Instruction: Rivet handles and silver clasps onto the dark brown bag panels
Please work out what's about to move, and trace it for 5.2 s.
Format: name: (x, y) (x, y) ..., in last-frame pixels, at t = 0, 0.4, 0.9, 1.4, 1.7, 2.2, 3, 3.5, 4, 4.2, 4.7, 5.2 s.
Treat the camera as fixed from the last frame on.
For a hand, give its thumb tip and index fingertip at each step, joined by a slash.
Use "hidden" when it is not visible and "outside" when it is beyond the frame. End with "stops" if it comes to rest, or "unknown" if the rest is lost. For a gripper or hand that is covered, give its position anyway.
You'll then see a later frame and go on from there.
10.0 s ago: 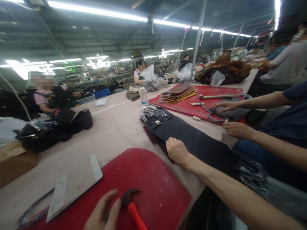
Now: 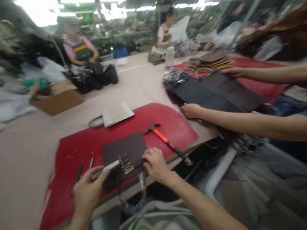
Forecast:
silver two-prong punch: hidden (86, 183) (72, 184) (73, 174) (87, 163) (80, 174) stops
right hand: (143, 164)/(141, 160) (147, 160)/(146, 158) (150, 168)/(148, 166) (142, 163)/(140, 159) (141, 161)/(139, 160) (140, 163)/(137, 160) unknown

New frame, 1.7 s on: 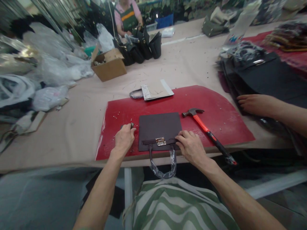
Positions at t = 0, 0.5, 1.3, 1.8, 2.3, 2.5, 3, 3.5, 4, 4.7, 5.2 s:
silver two-prong punch: (131, 127) (125, 133) stops
flat dark steel chisel: (120, 134) (120, 134) (120, 134) (120, 134) (120, 134) (120, 134) (120, 134) (120, 134) (117, 131) (148, 126) (152, 132)
left hand: (133, 129)/(132, 128) (143, 136)/(142, 133) unknown

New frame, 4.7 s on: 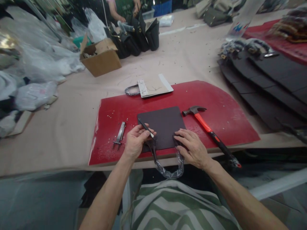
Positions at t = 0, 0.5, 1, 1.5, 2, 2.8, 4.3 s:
claw hammer with orange and black handle: (209, 130) (209, 130) (209, 130) (209, 130) (209, 130) (209, 129) (187, 131)
flat dark steel chisel: (145, 127) (150, 134) (151, 136) (155, 141) (158, 143) (160, 140) (162, 143)
left hand: (151, 131)/(147, 126) (154, 136)/(152, 134) (155, 139)/(154, 136) (157, 143)/(158, 139) (160, 145)/(162, 141) (161, 143)/(164, 140) (163, 145)/(164, 141)
right hand: (179, 146)/(174, 138) (186, 152)/(186, 143) (188, 155)/(187, 151) (189, 155)/(187, 152) (214, 136)/(214, 130) (204, 124)/(205, 131) (181, 134)/(187, 136)

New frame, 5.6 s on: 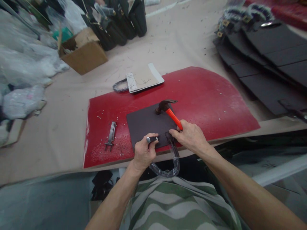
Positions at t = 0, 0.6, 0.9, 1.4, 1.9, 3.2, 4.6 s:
claw hammer with orange and black handle: (180, 126) (180, 126) (183, 124) (228, 130) (196, 149) (175, 124) (176, 125)
silver two-prong punch: (111, 135) (111, 135) (111, 135) (111, 135) (111, 135) (113, 126) (119, 124)
flat dark steel chisel: (153, 139) (152, 133) (155, 135) (156, 133) (156, 135) (119, 128) hidden
left hand: (154, 139)/(156, 136) (154, 137)/(156, 135) (155, 138)/(157, 136) (156, 139)/(158, 135) (157, 139)/(160, 136) (112, 130)/(113, 131) (120, 127)/(117, 129)
right hand: (172, 130)/(178, 130) (174, 130)/(179, 130) (182, 123)/(186, 134) (218, 146)/(230, 159) (203, 150)/(211, 156) (168, 129)/(176, 130) (169, 129)/(175, 131)

